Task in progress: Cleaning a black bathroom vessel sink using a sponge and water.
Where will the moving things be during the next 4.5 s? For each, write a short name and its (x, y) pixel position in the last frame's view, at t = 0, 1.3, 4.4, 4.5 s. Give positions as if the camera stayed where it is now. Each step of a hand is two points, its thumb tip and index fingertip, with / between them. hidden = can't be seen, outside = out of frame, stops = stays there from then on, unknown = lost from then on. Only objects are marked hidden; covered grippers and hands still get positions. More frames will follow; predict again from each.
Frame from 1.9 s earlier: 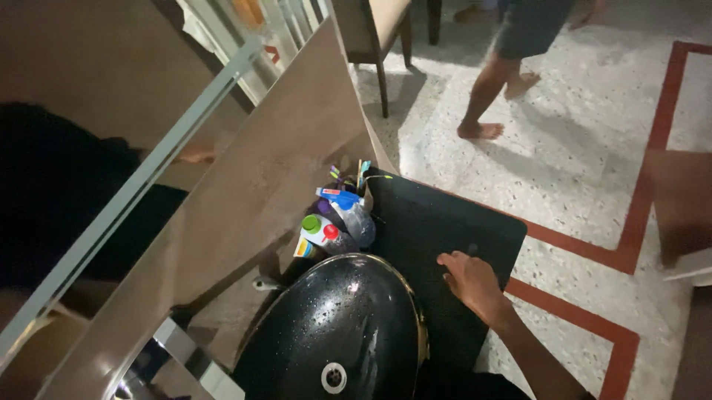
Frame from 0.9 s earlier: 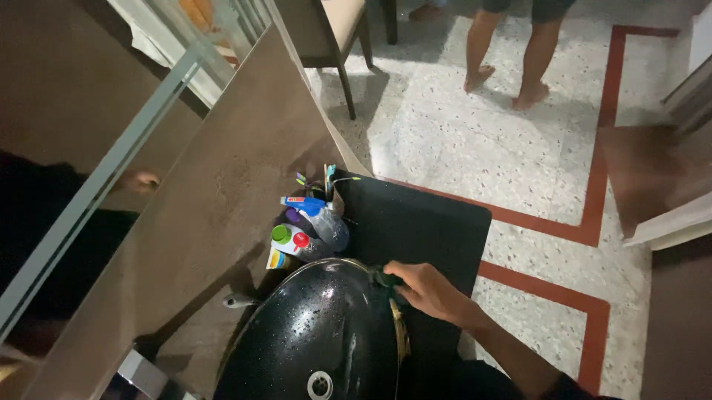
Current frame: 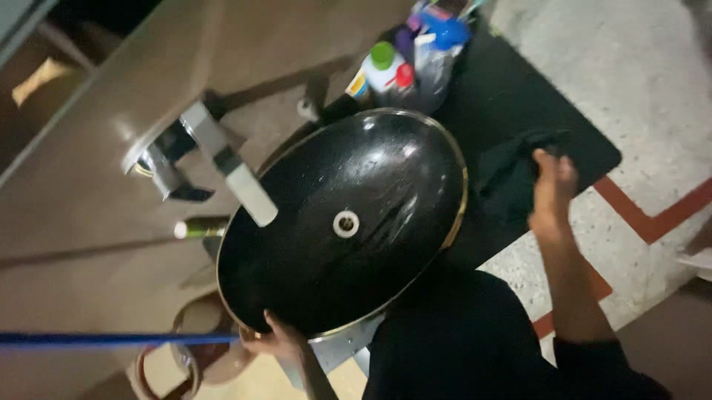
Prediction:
dark green scrub pad: (514, 169) (410, 150) (414, 248) (420, 209)
right hand: (539, 159)/(541, 165) (400, 155)/(424, 131) (413, 245)/(437, 232) (421, 227)/(447, 218)

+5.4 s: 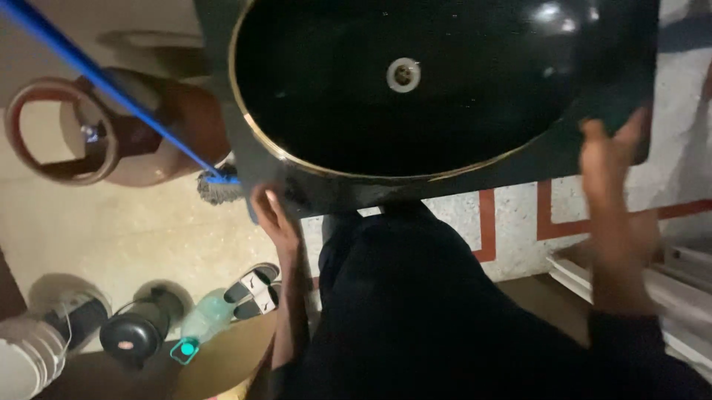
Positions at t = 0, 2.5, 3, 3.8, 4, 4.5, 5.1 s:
dark green scrub pad: (595, 111) (473, 102) (510, 95) (321, 149) (456, 154) (360, 140) (385, 169)
left hand: (269, 194)/(264, 181) (258, 253)/(264, 245) (217, 149)/(205, 134) (218, 121)/(204, 107) (212, 121)/(198, 106) (217, 118)/(206, 105) (220, 118)/(208, 108)
right hand: (583, 128)/(631, 108) (493, 101)/(489, 134) (515, 103)/(533, 98) (339, 155)/(321, 142) (468, 145)/(452, 135) (380, 147)/(367, 136) (405, 167)/(395, 158)

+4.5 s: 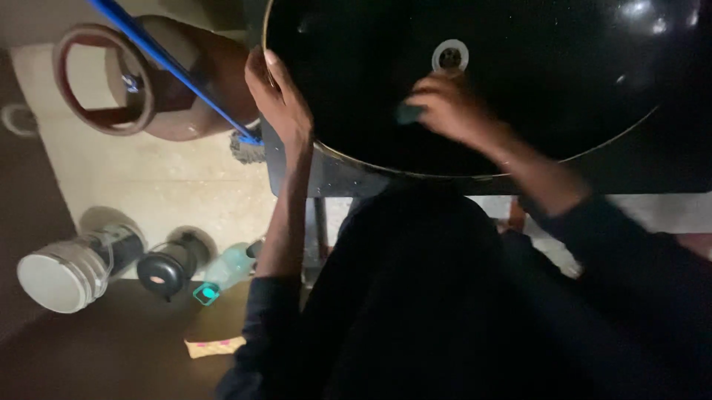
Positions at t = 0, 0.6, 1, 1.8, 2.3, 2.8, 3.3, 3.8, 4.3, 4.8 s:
dark green scrub pad: (409, 113) (433, 147) (472, 134) (548, 110) outside outside outside outside (552, 11) (283, 33)
left hand: (272, 63)/(261, 51) (275, 63)/(262, 54) (278, 54)/(265, 45) (285, 54)/(272, 49) (284, 69)/(269, 63) (278, 76)/(257, 72) (279, 70)/(263, 65) (273, 73)/(259, 68) stops
right hand: (429, 124)/(418, 111) (455, 146)/(445, 135) outside (565, 111)/(559, 110) outside outside outside outside outside (303, 39)/(297, 13)

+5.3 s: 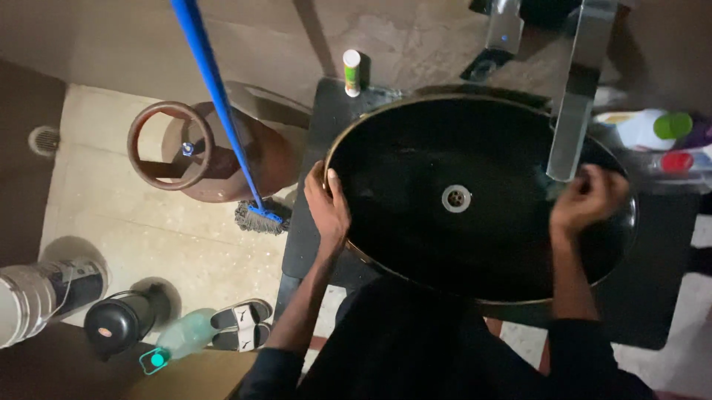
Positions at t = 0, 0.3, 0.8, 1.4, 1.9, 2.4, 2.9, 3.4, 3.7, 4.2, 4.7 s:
dark green scrub pad: (553, 184) (597, 165) (353, 169) (594, 201) (509, 153) (350, 175) (601, 194) (469, 135) (387, 208) (592, 189) (364, 197)
left hand: (330, 173)/(320, 164) (337, 175)/(326, 163) (338, 176)/(331, 161) (331, 179)/(327, 168) (350, 185)/(326, 165) (342, 180)/(330, 162) (330, 173)/(321, 158) (336, 179)/(323, 164) (330, 182)/(330, 165) (331, 186)/(327, 172) (327, 181)/(319, 161)
right hand: (570, 178)/(576, 165) (582, 160)/(604, 151) (369, 182)/(360, 169) (591, 206)/(604, 193) (468, 168)/(470, 154) (363, 177)/(360, 166) (599, 199)/(612, 190) (443, 153)/(454, 142) (397, 213)/(390, 201) (592, 187)/(609, 180) (365, 208)/(357, 199)

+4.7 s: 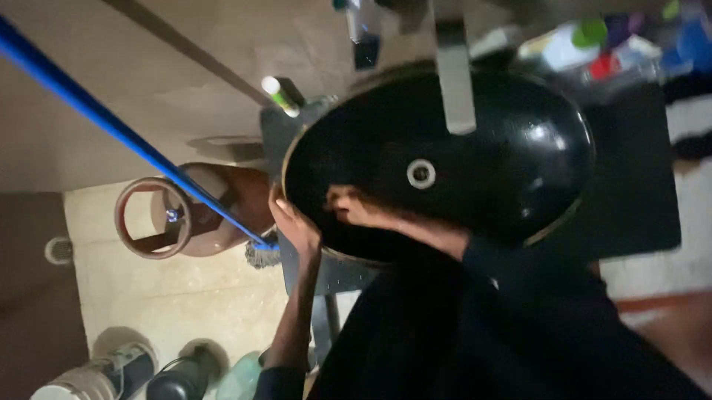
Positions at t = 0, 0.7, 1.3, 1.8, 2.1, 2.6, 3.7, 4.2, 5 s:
dark green scrub pad: (330, 206) (558, 196) (501, 103) (472, 238) (315, 209) (510, 220) (323, 214) (361, 249) (344, 236)
left hand: (280, 201)/(274, 186) (281, 199)/(280, 183) (283, 199)/(281, 185) (285, 190)/(278, 179) (284, 204)/(284, 189) (276, 205)/(276, 189) (269, 211)/(252, 198) (269, 213)/(257, 200) (271, 211)/(267, 198)
right hand: (335, 216)/(325, 209) (552, 194)/(553, 188) (521, 127)/(502, 117) (473, 239)/(474, 236) (318, 210)/(321, 207) (502, 219)/(494, 213) (331, 219)/(327, 211) (368, 238)/(361, 231) (361, 241)/(360, 233)

